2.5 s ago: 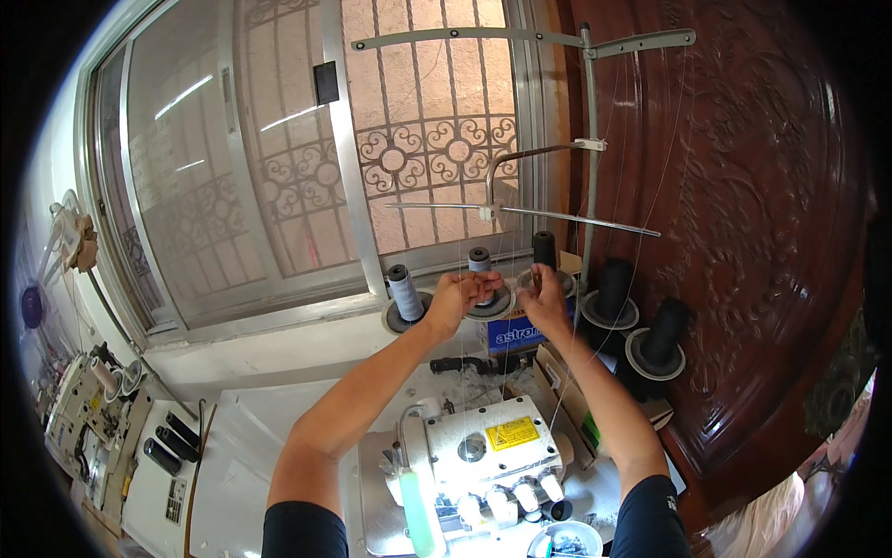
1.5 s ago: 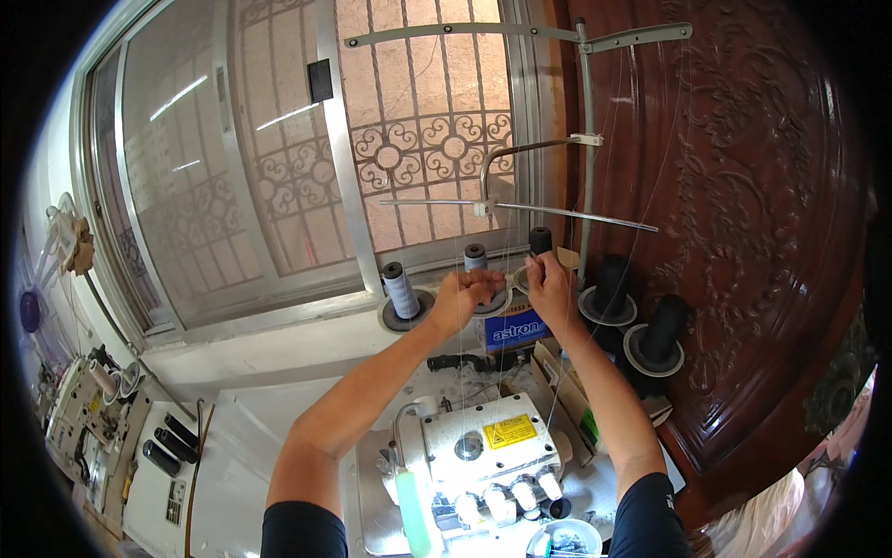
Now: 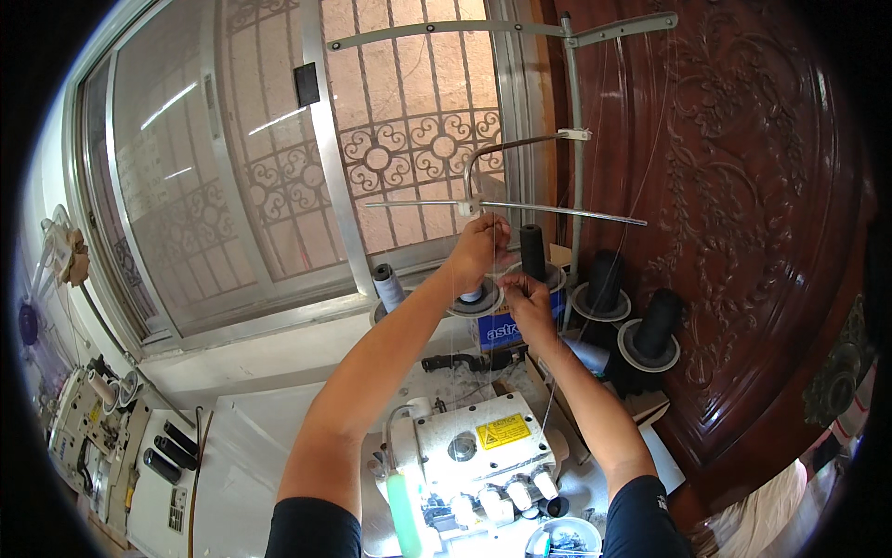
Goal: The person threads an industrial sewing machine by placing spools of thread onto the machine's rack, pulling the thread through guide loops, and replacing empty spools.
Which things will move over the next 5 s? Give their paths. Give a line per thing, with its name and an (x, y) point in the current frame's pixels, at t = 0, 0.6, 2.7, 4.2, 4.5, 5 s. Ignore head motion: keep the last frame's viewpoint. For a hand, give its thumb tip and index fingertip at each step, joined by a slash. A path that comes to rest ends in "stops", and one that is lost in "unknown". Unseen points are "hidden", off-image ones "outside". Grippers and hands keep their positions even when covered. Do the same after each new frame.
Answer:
metal thread snips: (517, 289) (562, 242) hidden (377, 546) (380, 547) (376, 555)
left hand: (502, 233)/(505, 233) (497, 221)/(501, 227) (146, 536)/(121, 534) unknown
right hand: (507, 288)/(500, 287) (557, 242)/(556, 238) outside/(658, 525) (374, 553)/(370, 545) (380, 556)/(378, 547) outside/(371, 550)

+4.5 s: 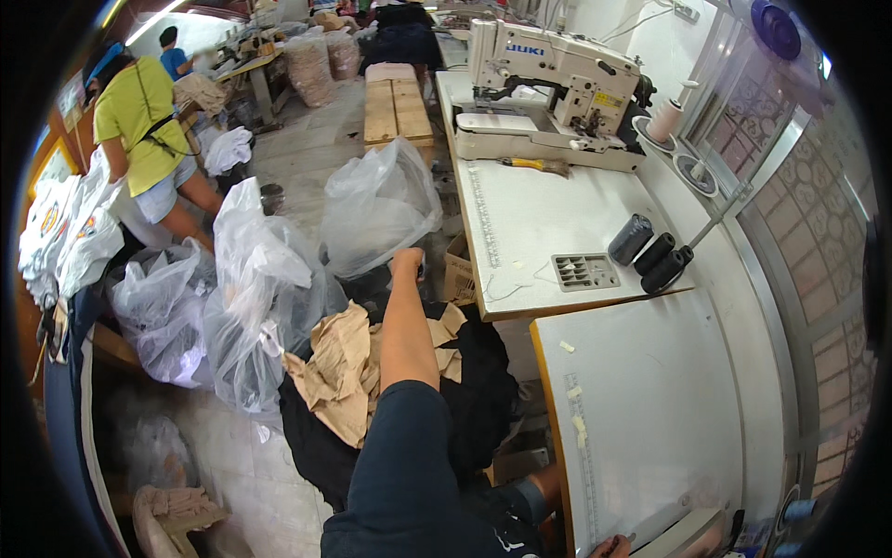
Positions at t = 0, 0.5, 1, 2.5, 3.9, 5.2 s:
black thread spool: (654, 252) (654, 252) (654, 252) (738, 386) outside outside
metal thread snips: (622, 541) (617, 544) hidden (600, 540) outside outside
left hand: (420, 248)/(415, 256) (429, 217)/(430, 214) (599, 188)/(606, 185) (740, 355)/(738, 344) outside outside
right hand: (611, 542)/(619, 537) (612, 541)/(620, 537) (604, 541)/(612, 538) (600, 537)/(610, 532) outside outside

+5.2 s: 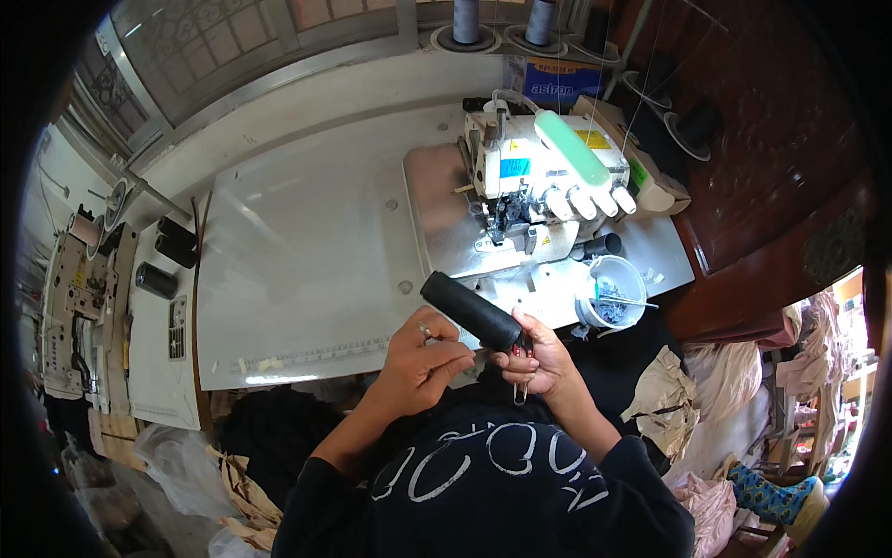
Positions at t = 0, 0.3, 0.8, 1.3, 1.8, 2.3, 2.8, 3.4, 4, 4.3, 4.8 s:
black thread spool: (471, 311) (469, 327) (466, 316) (468, 316) (459, 314) (456, 313) (467, 327) (485, 348) (487, 299) (485, 309) (495, 291)
metal thread snips: (520, 377) (515, 366) (569, 349) (527, 339) (532, 332) (509, 332) (534, 333) (513, 335) (534, 339) (530, 348) (529, 348)
left hand: (467, 360)/(465, 353) (473, 349)/(488, 319) (474, 334)/(482, 305) (478, 331)/(488, 305) (488, 323)/(490, 320) (490, 319)/(490, 318) (482, 335)/(485, 313) (480, 366)/(475, 324) (477, 332)/(453, 256) (478, 333)/(483, 278) (475, 332)/(474, 339)
right hand: (521, 312)/(493, 334) (501, 312)/(485, 343) (553, 343)/(557, 332) (510, 338)/(512, 336) (514, 336)/(515, 326) (514, 348)/(519, 331) (531, 343)/(538, 330) (495, 368)/(500, 327) (531, 300)/(516, 308) (526, 302)/(512, 316) (535, 296)/(506, 330)

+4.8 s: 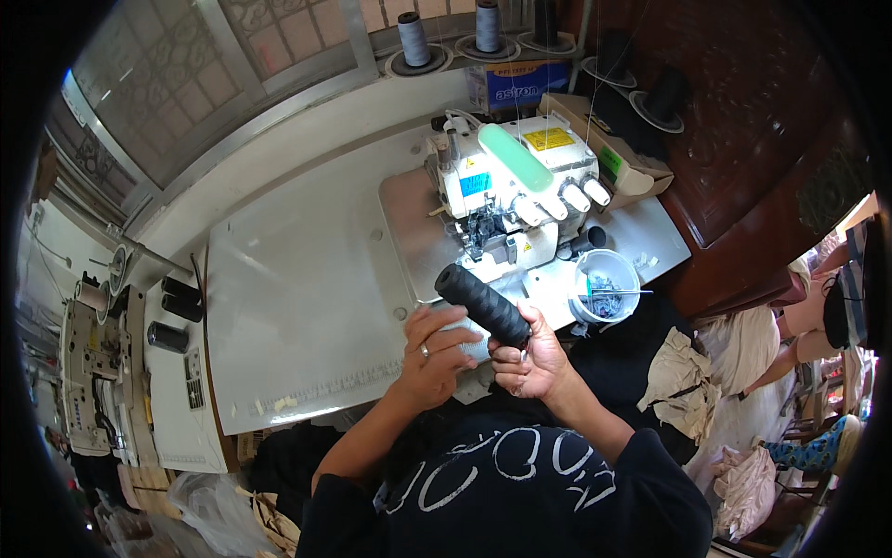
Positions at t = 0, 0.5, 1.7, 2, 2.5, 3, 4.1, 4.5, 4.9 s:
black thread spool: (482, 306) (463, 345) (491, 33) (501, 2) (459, 6) outside outside outside outside
metal thread snips: (524, 356) hidden (613, 134) (596, 116) (508, 35) (466, 36) hidden hidden hidden
left hand: (466, 349)/(465, 356) (491, 386)/(483, 317) (508, 40)/(493, 49) (511, 10)/(490, 7) (471, 12)/(461, 18) (461, 6)/(455, 14) outside/(445, 2) outside/(443, 4) outside
right hand: (524, 303)/(498, 342) (511, 322)/(489, 350) (598, 107)/(600, 115) (577, 90)/(579, 101) (507, 37)/(512, 44) (466, 41)/(476, 37) (459, 32)/(471, 28) (462, 35)/(473, 31) (485, 12)/(502, 4)

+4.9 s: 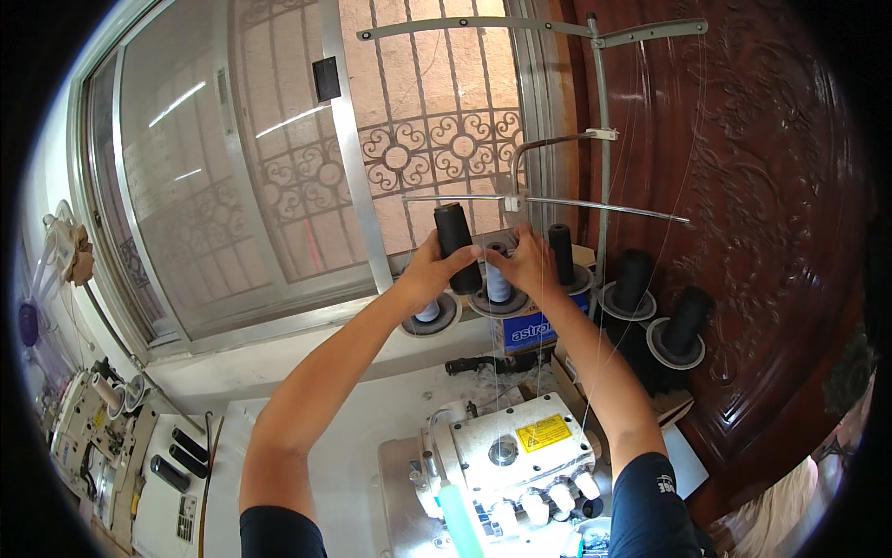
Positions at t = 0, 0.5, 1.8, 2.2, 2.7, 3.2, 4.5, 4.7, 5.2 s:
black thread spool: (457, 248) (481, 212) (496, 281) stops
light blue thread spool: (498, 273) (540, 235) hidden hidden hidden hidden hidden hidden hidden
metal thread snips: hidden hidden hidden (475, 260) (495, 229) (502, 224) (496, 211) (489, 226) (492, 225)
left hand: (475, 249)/(466, 235) (497, 214)/(483, 209) (470, 298)/(474, 296) (469, 310)/(474, 306) (440, 228)/(442, 237) (447, 254)/(453, 252) (468, 239)/(469, 237) (454, 222)/(457, 222) (442, 243)/(455, 236)
right hand: (496, 251)/(515, 238) (538, 216)/(551, 207) (604, 357)/(607, 340) (476, 271)/(457, 266) (473, 232)/(478, 236) (484, 226)/(492, 233) (475, 214)/(472, 222) (469, 228)/(473, 234) (474, 233)/(480, 237)

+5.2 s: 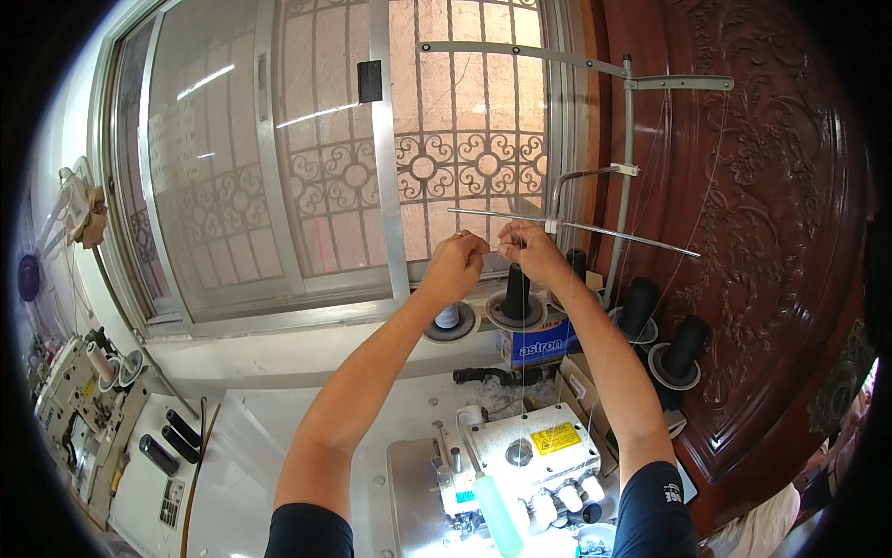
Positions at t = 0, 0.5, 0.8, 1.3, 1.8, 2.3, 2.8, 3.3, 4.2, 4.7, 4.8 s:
metal thread snips: (517, 243) (515, 245) (510, 248) (519, 240) (514, 255) (508, 255) (507, 254) (510, 288) (513, 341) (536, 303) (530, 300)
left hand: (470, 255)/(483, 250) (485, 251)/(491, 247) (480, 253)/(483, 253) (493, 255)/(495, 253) (479, 263)/(483, 260) (485, 284)/(479, 253) (476, 300)/(481, 287) (478, 306)/(484, 307) (472, 326)/(482, 327) stops
right hand: (500, 249)/(505, 253) (497, 249)/(499, 250) (494, 247)/(497, 252) (502, 245)/(504, 253) (513, 256)/(509, 249) (507, 258)/(503, 251) (505, 253)/(505, 252) (502, 267)/(492, 259) (495, 342)/(493, 345) (532, 313)/(536, 294) (528, 308)/(530, 289)

